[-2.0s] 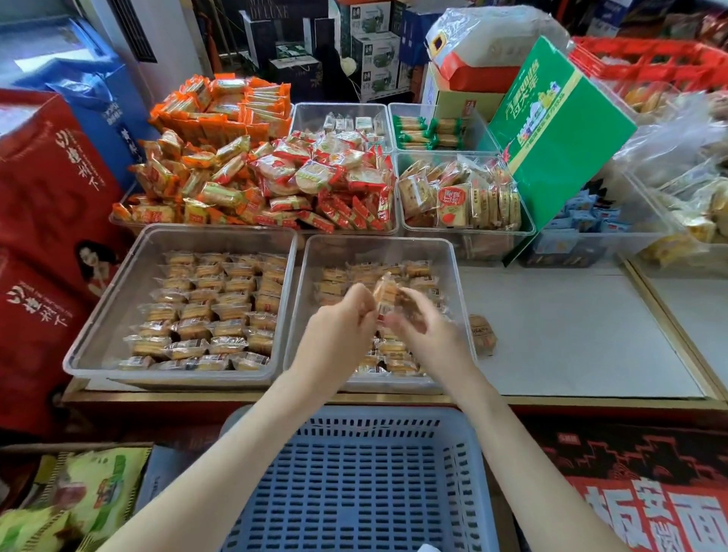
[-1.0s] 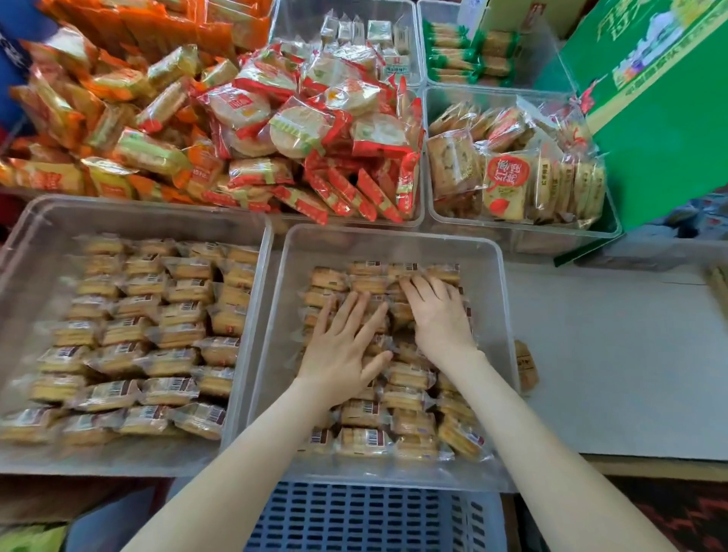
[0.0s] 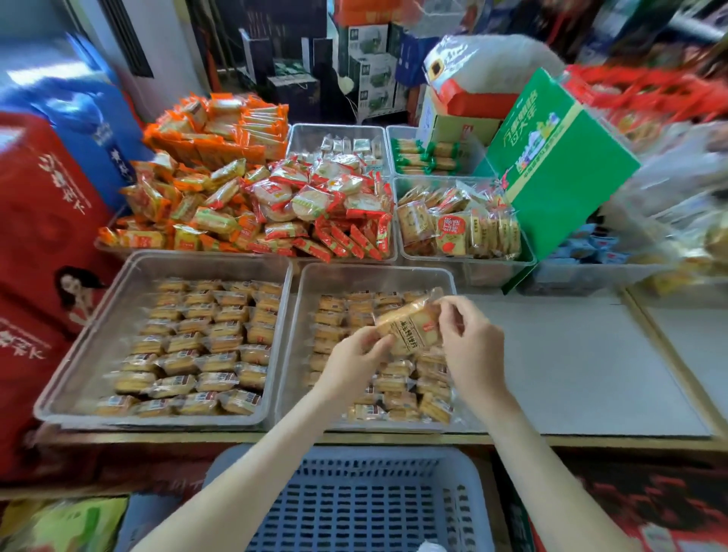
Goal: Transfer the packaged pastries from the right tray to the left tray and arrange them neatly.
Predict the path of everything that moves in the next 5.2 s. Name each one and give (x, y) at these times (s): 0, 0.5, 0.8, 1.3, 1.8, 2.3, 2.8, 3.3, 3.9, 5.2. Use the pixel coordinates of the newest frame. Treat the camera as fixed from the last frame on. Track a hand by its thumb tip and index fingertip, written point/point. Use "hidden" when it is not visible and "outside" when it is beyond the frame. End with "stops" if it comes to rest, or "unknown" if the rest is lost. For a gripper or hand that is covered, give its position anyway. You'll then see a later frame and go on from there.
clear-wrapped golden pastry: (408, 326) (399, 403) (415, 443) (417, 446) (386, 437) (354, 436) (336, 419) (396, 362) (392, 343) hidden
clear-wrapped golden pastry: (397, 369) (397, 369) (397, 369) (397, 369) (397, 369) (397, 369) (397, 369) (397, 369) (397, 369) (405, 344)
left hand: (390, 336)/(396, 336) (373, 415)/(358, 411) (373, 460)/(362, 457) (362, 462)/(369, 424) (417, 482)/(396, 420) (351, 452)/(359, 405) (328, 429)/(339, 390) (367, 364)/(390, 359) (377, 352)/(364, 318) (377, 357)/(375, 342)
right hand: (445, 306)/(436, 306) (448, 395)/(434, 379) (469, 425)/(458, 424) (469, 432)/(461, 433) (387, 489)/(366, 477) (400, 416)/(393, 410) (407, 390)/(393, 397) (378, 375)/(388, 354) (407, 342)/(392, 327) (442, 327)/(439, 336)

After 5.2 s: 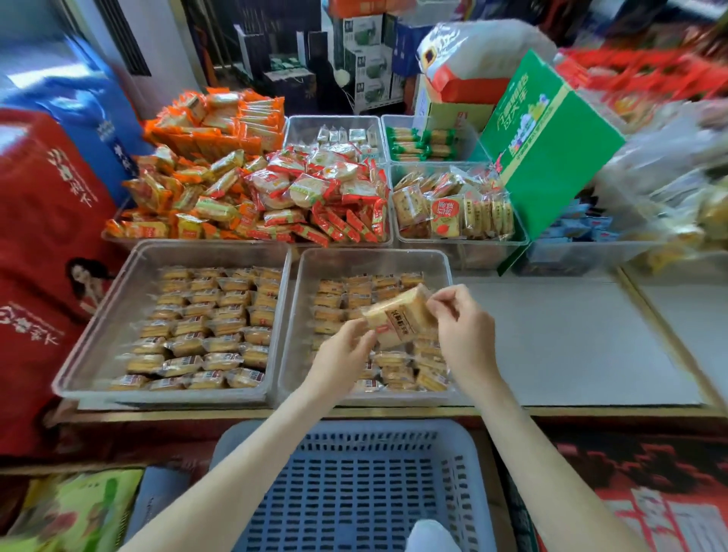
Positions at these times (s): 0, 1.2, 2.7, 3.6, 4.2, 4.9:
clear-wrapped golden pastry: (399, 318) (390, 384) (355, 379) (406, 316) (389, 333) (387, 326)
clear-wrapped golden pastry: (392, 360) (392, 360) (392, 360) (392, 360) (392, 360) (391, 344)
left hand: (372, 330)/(371, 318) (344, 399)/(337, 400) (328, 384)/(346, 360) (377, 331)/(394, 305) (376, 335)/(367, 304) (355, 334)/(353, 307)
right hand: (433, 299)/(430, 306) (445, 369)/(439, 384) (396, 362)/(394, 358) (400, 323)/(395, 301) (401, 341)/(387, 300) (407, 334)/(399, 336)

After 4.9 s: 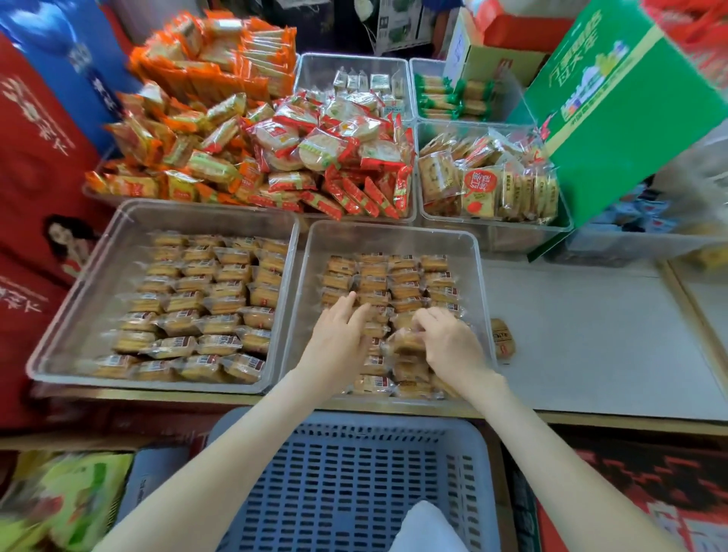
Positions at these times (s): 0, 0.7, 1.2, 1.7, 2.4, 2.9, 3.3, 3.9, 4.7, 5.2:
clear-wrapped golden pastry: (407, 340) (438, 423) (472, 489) (499, 504) (426, 501) (414, 466) (399, 441) (415, 341) (397, 339) (405, 337)
left hand: (367, 328)/(366, 295) (405, 438)/(385, 422) (401, 497)/(403, 524) outside outside/(432, 433) (406, 493)/(410, 423) (387, 458)/(388, 409) (393, 321)/(405, 294) (390, 354)/(381, 302) (396, 357)/(407, 323)
right hand: (427, 331)/(417, 333) (505, 392)/(486, 411) (567, 444)/(533, 477) (580, 448)/(553, 487) (457, 515)/(441, 543) (459, 435)/(453, 411) (444, 420)/(453, 411) (389, 369)/(418, 310) (418, 339)/(397, 319) (402, 351)/(401, 305)

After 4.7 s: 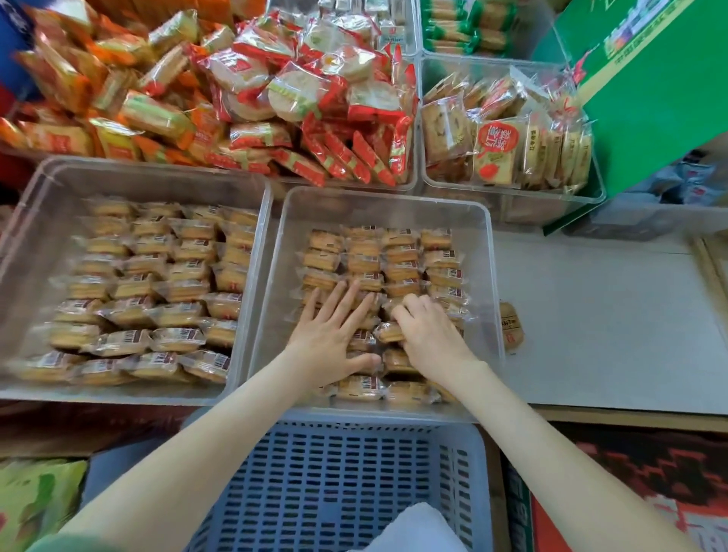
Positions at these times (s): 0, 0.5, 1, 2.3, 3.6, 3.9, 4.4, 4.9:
clear-wrapped golden pastry: (399, 361) (399, 361) (408, 348) outside (344, 523) (361, 443) (442, 321) (402, 351)
left hand: (381, 351)/(372, 289) (388, 357)/(403, 314) (388, 356)/(409, 306) outside outside/(341, 460) (352, 458)/(350, 407) (414, 327)/(423, 302) (380, 384)/(380, 306)
right hand: (414, 332)/(391, 308) (395, 348)/(396, 294) (413, 354)/(402, 328) (546, 550)/outside (420, 525)/(428, 501) (428, 430)/(436, 417) (419, 329)/(435, 292) (418, 345)/(401, 336)

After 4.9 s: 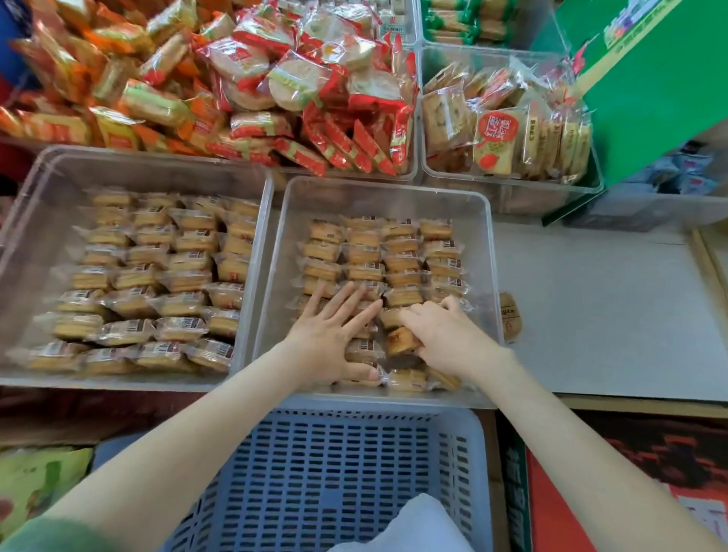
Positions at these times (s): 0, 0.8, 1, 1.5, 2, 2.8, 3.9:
clear-wrapped golden pastry: (403, 339) (395, 352) (402, 355) stops
clear-wrapped golden pastry: (406, 379) (406, 379) (402, 374) (428, 380) (468, 525) (415, 539) (354, 479)
left hand: (381, 371)/(380, 295) (372, 359)/(375, 299) (364, 356)/(359, 316) (384, 373)/(377, 350) (402, 529)/(407, 489) (338, 496)/(337, 506) (345, 463)/(356, 432)
right hand: (418, 334)/(402, 325) (394, 379)/(383, 339) (397, 374)/(393, 361) (456, 372)/(442, 357) (553, 455)/(527, 478) (495, 474)/(474, 518) (411, 441)/(400, 413)

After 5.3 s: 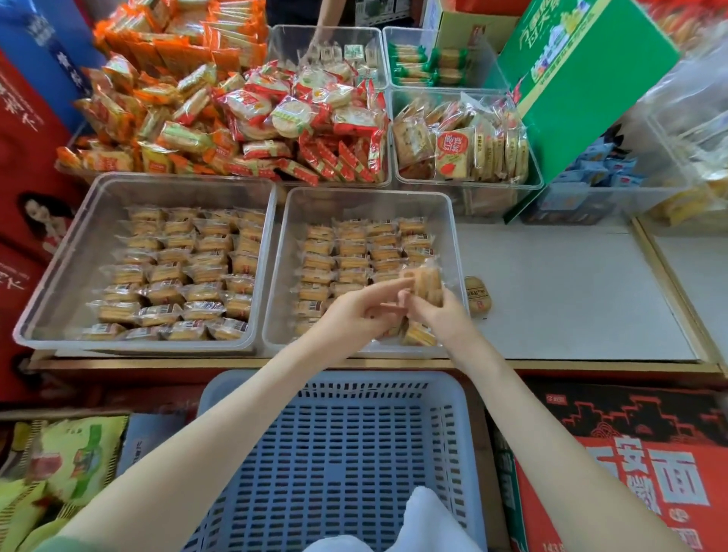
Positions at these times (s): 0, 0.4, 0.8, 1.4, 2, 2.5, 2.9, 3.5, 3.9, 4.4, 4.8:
clear-wrapped golden pastry: (427, 287) (391, 320) (388, 317) (387, 331) (388, 327) (388, 327) (388, 327) (388, 327) hidden hidden hidden
clear-wrapped golden pastry: (412, 226) (412, 226) (412, 226) (412, 226) (412, 226) (412, 226) (417, 223) (415, 217) (404, 323) (427, 382) (453, 380)
left hand: (393, 317)/(415, 275) (367, 341)/(368, 275) (356, 343)/(364, 280) (362, 338)/(362, 279) (387, 333)/(391, 278) (402, 287)/(399, 243) (403, 255)/(389, 219) (402, 232)/(393, 215) (377, 313)/(367, 311) (378, 378)/(374, 383) (414, 393)/(410, 385)
right hand: (390, 286)/(399, 279) (388, 333)/(383, 315) (382, 331)/(371, 305) (389, 340)/(388, 302) (388, 333)/(390, 286) (418, 264)/(411, 237) (414, 223)/(408, 215) (427, 218)/(429, 204) (434, 306)/(430, 300) (467, 355)/(467, 367) (493, 353)/(484, 369)

